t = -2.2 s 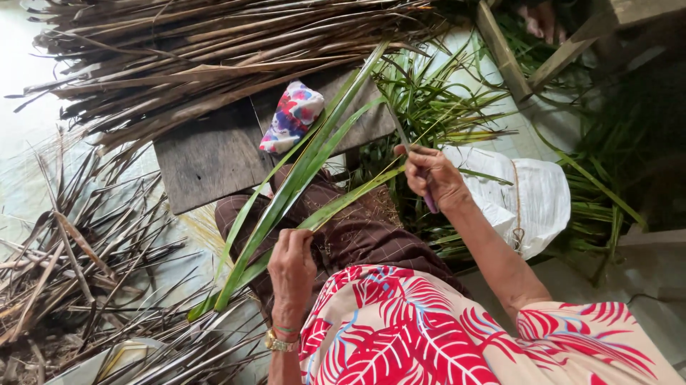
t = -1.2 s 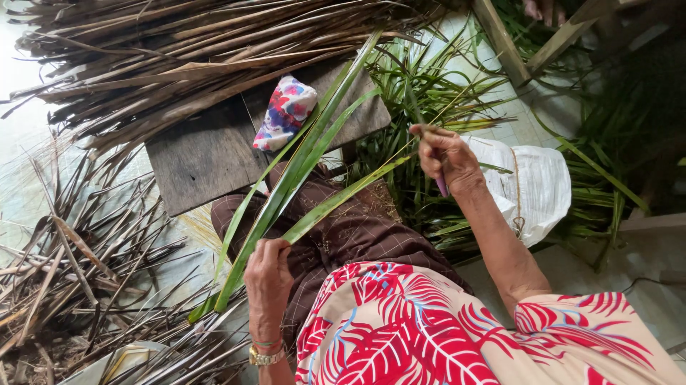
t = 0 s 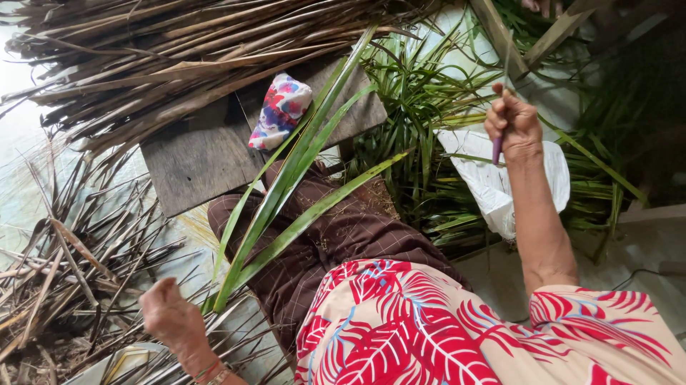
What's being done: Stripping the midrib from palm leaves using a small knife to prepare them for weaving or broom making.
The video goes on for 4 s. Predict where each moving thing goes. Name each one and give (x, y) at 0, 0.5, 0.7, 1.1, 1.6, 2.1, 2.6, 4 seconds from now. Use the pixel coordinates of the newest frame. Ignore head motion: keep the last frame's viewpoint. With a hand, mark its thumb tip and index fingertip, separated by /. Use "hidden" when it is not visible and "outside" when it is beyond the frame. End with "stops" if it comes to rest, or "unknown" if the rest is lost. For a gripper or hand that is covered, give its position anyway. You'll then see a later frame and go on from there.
small knife with purple handle: (503, 105) (380, 173) (351, 192) (356, 177) (359, 180) (388, 153) (359, 190) (412, 134)
thin yellow palm midrib: hidden (326, 192) (314, 187) (299, 223) (308, 224) (327, 218) (331, 213) (336, 204)
left hand: (172, 281)/(174, 279) (275, 189)/(268, 184) (323, 179)/(316, 177) (341, 201)/(343, 194) (338, 200)/(339, 199) (338, 209)/(339, 210) (345, 195)/(346, 193) (330, 211)/(333, 212)
right hand: (508, 88)/(498, 85) (380, 176)/(374, 171) (354, 198)/(345, 187) (356, 174)/(355, 167) (362, 184)/(349, 173) (382, 153)/(371, 144) (364, 197)/(355, 183) (412, 133)/(402, 128)

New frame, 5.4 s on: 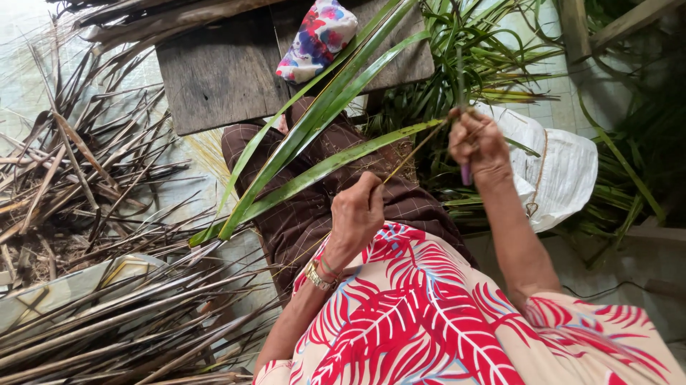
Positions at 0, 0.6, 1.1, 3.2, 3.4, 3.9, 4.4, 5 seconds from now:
small knife with purple handle: (463, 118) (427, 144) (394, 170) (389, 147) (389, 148) (381, 148) stops
thin yellow palm midrib: (386, 180) (391, 178) (372, 184) hidden hidden hidden hidden hidden
long green palm leaflet with midrib: (322, 109) (322, 109) (322, 109) (322, 109) (322, 109) (322, 109) (322, 109) (321, 85)
right hand: (465, 115)/(454, 110) (430, 151)/(417, 140) (396, 175)/(387, 165) (387, 143)/(379, 142) (387, 144)/(379, 143) (379, 144)/(372, 142) stops

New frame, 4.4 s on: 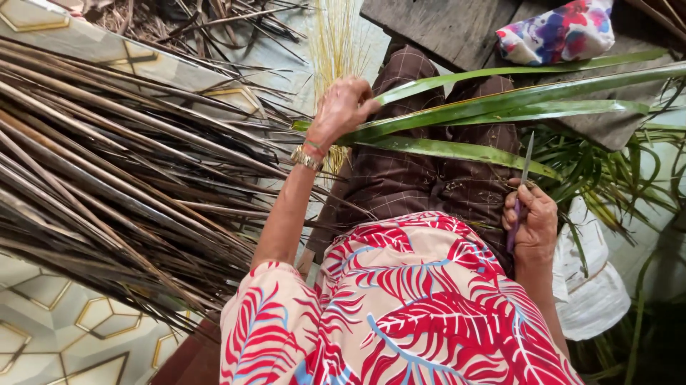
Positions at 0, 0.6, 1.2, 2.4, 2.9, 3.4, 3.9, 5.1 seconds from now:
small knife with purple handle: (521, 190) (523, 190) (519, 193) (460, 201) (457, 204) (454, 209) (464, 194) (609, 242)
long green palm leaflet with midrib: (504, 102) (525, 95) (536, 97) (569, 94) (565, 92) (583, 96) (604, 105) (538, 176)
left hand: (375, 103)/(365, 105) (367, 131)/(367, 128) (389, 131)/(389, 130) (426, 152)/(422, 148) (425, 153)/(421, 150) (425, 160)/(423, 160) (438, 179)/(439, 175) (445, 139)/(441, 142)
right hand: (525, 188)/(516, 181) (525, 185)/(518, 180) (518, 193)/(511, 186) (461, 205)/(455, 208) (457, 207)/(451, 211) (457, 217)/(449, 218) (468, 199)/(462, 198) (619, 235)/(617, 240)

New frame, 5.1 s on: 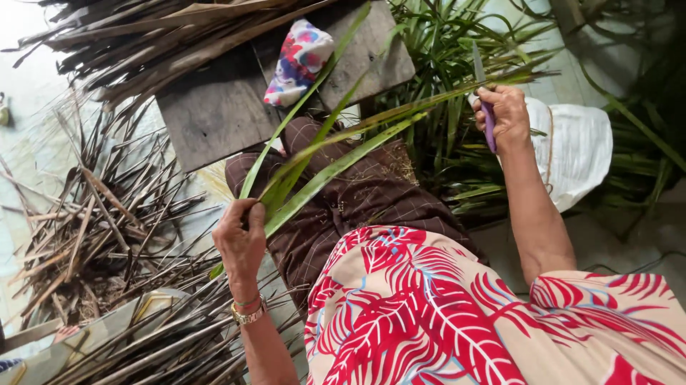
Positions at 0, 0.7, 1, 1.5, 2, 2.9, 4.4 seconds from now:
small knife with purple handle: (483, 96) (575, 148) (565, 149) (438, 121) (444, 120) (454, 60) (416, 131)
long green palm leaflet with midrib: (386, 117) (323, 63) (318, 83) (445, 95) (458, 79) (415, 51) (408, 131)
left hand: (258, 201)/(260, 204) (258, 158)/(258, 156) (300, 131)/(297, 122) (414, 138)/(414, 137) (416, 135)/(417, 134) (395, 135)/(399, 137) (374, 184)/(380, 188)
right hand: (482, 86)/(486, 89) (577, 135)/(575, 133) (564, 133)/(564, 133) (433, 115)/(416, 119) (423, 117)/(422, 120) (445, 58)/(456, 62) (413, 130)/(409, 127)

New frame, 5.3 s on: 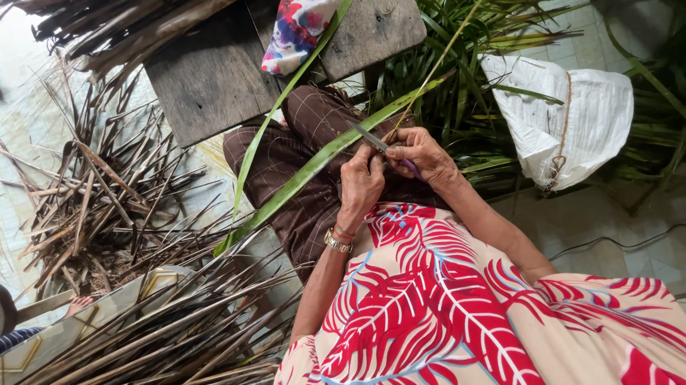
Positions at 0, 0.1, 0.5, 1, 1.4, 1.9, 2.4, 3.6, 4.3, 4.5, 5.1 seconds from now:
small knife with purple handle: (385, 149) (385, 149) (387, 146) (386, 144) (398, 134) (389, 138) (388, 144) (389, 138) (404, 136) (414, 130) (458, 117)
long green palm leaflet with midrib: (424, 83) (423, 82) (413, 90) (408, 99) (405, 119) (399, 128) (404, 110) (398, 126) (389, 151) (379, 170) (350, 185)
left hand: (378, 158)/(385, 150) (376, 159)/(382, 154) (371, 167)/(376, 168) (360, 192)/(365, 195) (339, 218)/(346, 221) (376, 161)/(375, 161) (373, 168)/(377, 170) (385, 152)/(385, 151) (369, 195)/(373, 196) (358, 207)/(363, 210) (308, 222)/(315, 228)
right hand: (386, 152)/(386, 145) (385, 154)/(385, 147) (386, 146)/(388, 143) (385, 146)/(390, 143) (393, 135)/(399, 134) (389, 142)/(394, 140) (387, 147)/(392, 145) (390, 144)/(395, 141) (398, 134)/(402, 133) (405, 126)/(407, 126) (458, 101)/(455, 103)

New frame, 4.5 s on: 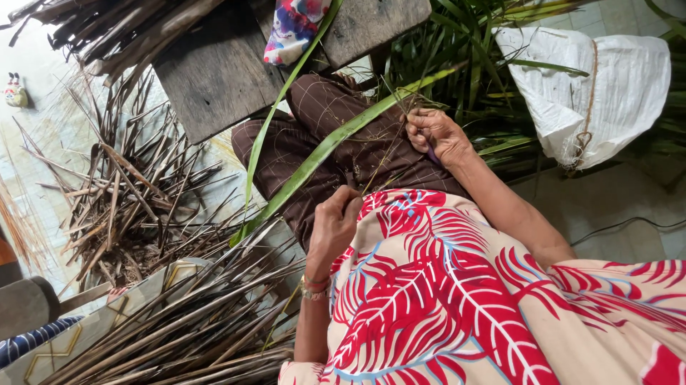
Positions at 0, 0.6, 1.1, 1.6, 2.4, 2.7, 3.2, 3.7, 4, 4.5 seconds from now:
small knife with purple handle: (416, 120) (463, 102) (400, 130) (454, 66) (383, 136) (383, 134) (407, 120) (382, 131) (381, 132) (385, 126)
long green palm leaflet with midrib: (381, 164) (352, 180) (398, 117) (410, 99) (389, 115) (388, 117) (383, 141) (384, 121) (376, 139) (370, 155)
left hand: (360, 203)/(365, 206) (308, 221)/(316, 227) (370, 138)/(376, 139) (340, 171)/(340, 169) (373, 145)/(375, 142) (374, 141)/(373, 136) (363, 169)/(362, 167) (375, 142)/(373, 142) (368, 160)/(366, 161) (356, 187)/(354, 189)
right hand: (407, 116)/(409, 115) (462, 86)/(459, 88) (404, 133)/(399, 120) (448, 63)/(443, 58) (385, 138)/(383, 130) (381, 138)/(380, 129) (405, 124)/(410, 122) (382, 135)/(379, 128) (381, 133)/(380, 126) (384, 128)/(383, 123)

